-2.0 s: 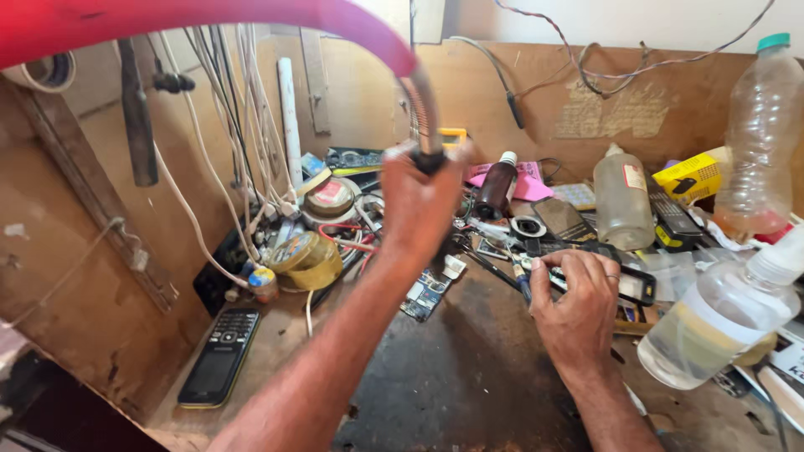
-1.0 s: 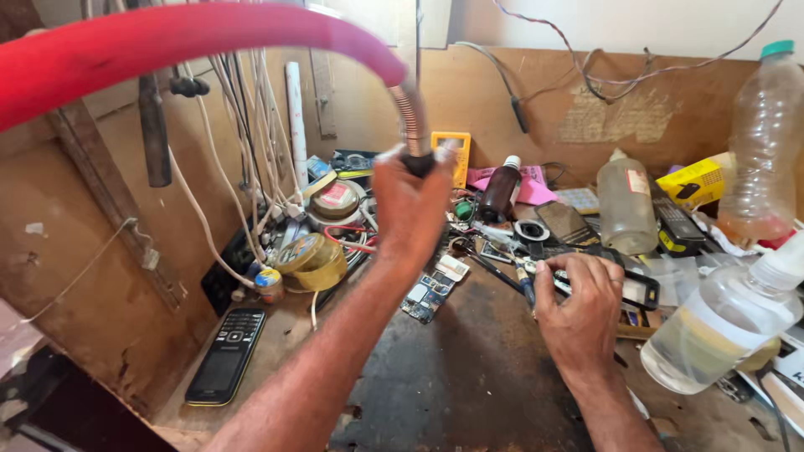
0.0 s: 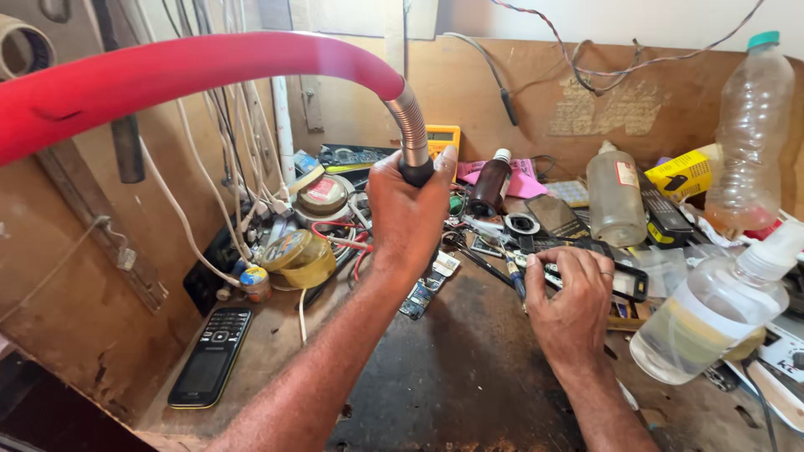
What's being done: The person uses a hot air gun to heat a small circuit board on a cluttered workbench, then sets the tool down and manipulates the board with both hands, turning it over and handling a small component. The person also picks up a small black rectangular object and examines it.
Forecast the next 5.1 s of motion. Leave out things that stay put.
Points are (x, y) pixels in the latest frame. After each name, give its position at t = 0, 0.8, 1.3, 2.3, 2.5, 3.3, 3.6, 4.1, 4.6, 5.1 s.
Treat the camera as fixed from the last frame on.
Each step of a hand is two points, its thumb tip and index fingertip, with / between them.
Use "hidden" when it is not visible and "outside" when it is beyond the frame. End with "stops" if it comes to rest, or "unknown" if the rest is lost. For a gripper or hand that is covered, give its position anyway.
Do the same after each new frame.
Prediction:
hot air gun with red hose: (417, 178) (416, 176) (412, 172) (418, 180) (396, 167) (421, 175) (400, 167) (396, 158) (396, 164) (404, 168)
left hand: (451, 149)/(442, 182) (451, 147)/(442, 184) (448, 143)/(437, 182) (458, 157)/(448, 192) (434, 139)/(432, 169) (457, 149)/(454, 178) (433, 138)/(427, 167) (437, 128)/(439, 154) (440, 138)/(430, 175) (448, 147)/(439, 179)

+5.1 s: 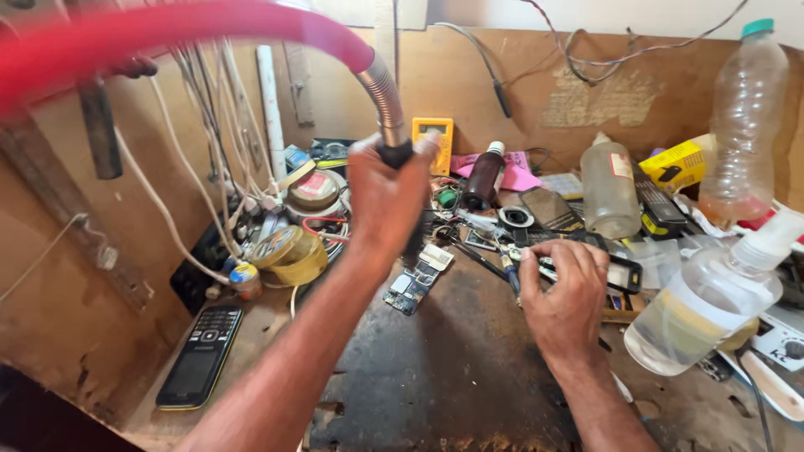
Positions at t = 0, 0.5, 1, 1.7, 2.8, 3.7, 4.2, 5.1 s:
hot air gun with red hose: (396, 162) (406, 166) (417, 170) (406, 168) (402, 167) (407, 166) (415, 171) (419, 174)

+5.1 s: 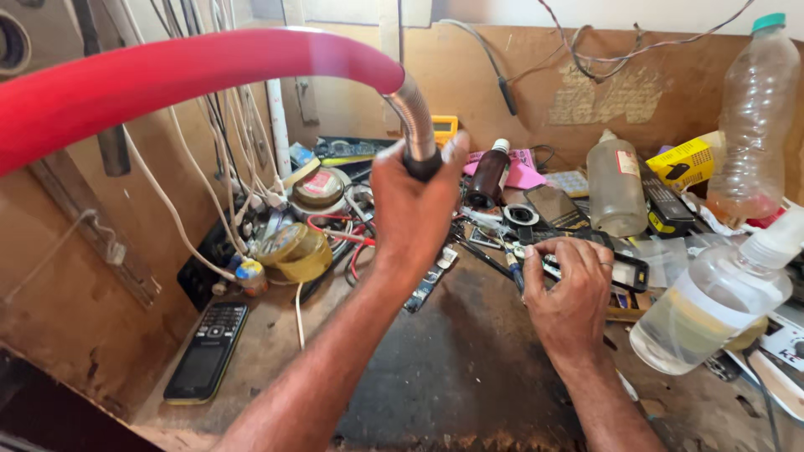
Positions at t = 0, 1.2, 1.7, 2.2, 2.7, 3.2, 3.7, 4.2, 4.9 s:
hot air gun with red hose: (423, 172) (411, 174) (415, 170) (406, 172) (417, 174) (417, 171) (406, 162) (411, 162) (422, 163)

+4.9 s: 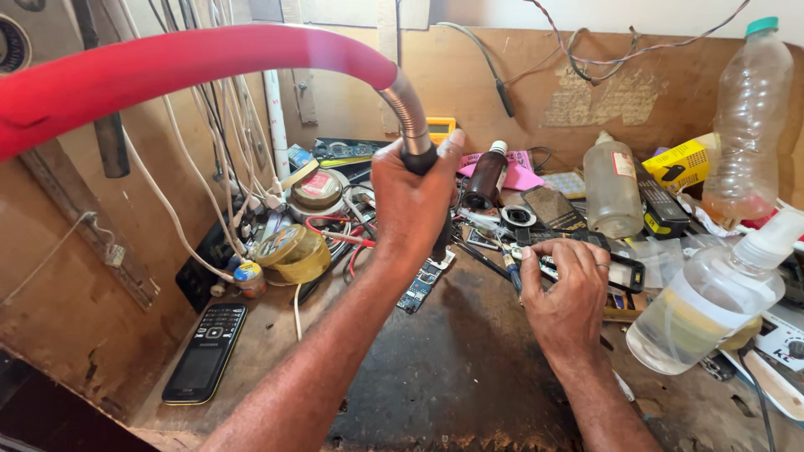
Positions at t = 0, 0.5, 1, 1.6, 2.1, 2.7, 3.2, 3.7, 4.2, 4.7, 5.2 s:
hot air gun with red hose: (420, 164) (400, 162) (392, 166) (413, 176) (400, 177) (397, 167) (409, 172) (413, 171) (415, 175) (396, 165) (404, 174)
left hand: (458, 137)/(449, 173) (446, 139)/(437, 174) (439, 142)/(426, 184) (454, 148)/(441, 183) (440, 148)/(434, 176) (433, 141)/(427, 177) (443, 146)/(432, 181) (447, 146)/(439, 177) (454, 149)/(444, 184) (436, 136)/(430, 172) (440, 144)/(434, 174)

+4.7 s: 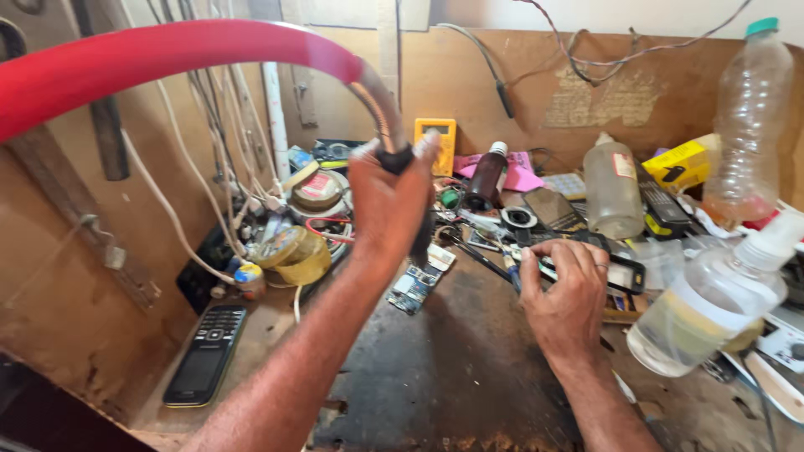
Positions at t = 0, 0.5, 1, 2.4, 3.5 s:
hot air gun with red hose: (396, 167) (404, 175) (398, 178) (447, 285) (7, 331)
left hand: (437, 137)/(431, 173) (440, 145)/(434, 176) (439, 147)/(435, 176) (476, 276)/(452, 258) (148, 411)/(131, 408)
right hand: (528, 252)/(536, 255) (526, 253)/(537, 256) (528, 253)/(537, 254) (486, 269)/(461, 275) (430, 290)/(425, 281)

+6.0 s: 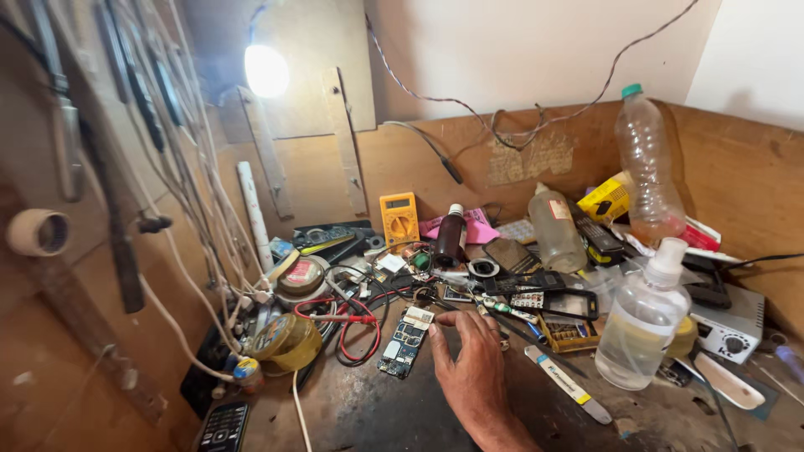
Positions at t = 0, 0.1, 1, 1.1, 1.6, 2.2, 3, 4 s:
small circuit board: (406, 342) (406, 342) (423, 345) (421, 344) (424, 346) (432, 344) (413, 337) (410, 338)
green and white toothbrush: (507, 309) (507, 309) (507, 309) (507, 309) (491, 310) (471, 311) (475, 287) (439, 321)
right hand: (434, 328)/(443, 323) (441, 328)/(450, 321) (513, 317)/(511, 303) (514, 317)/(513, 302) (522, 311)/(522, 290) (458, 343)/(492, 317) (484, 309)/(505, 298) (458, 336)/(452, 310)

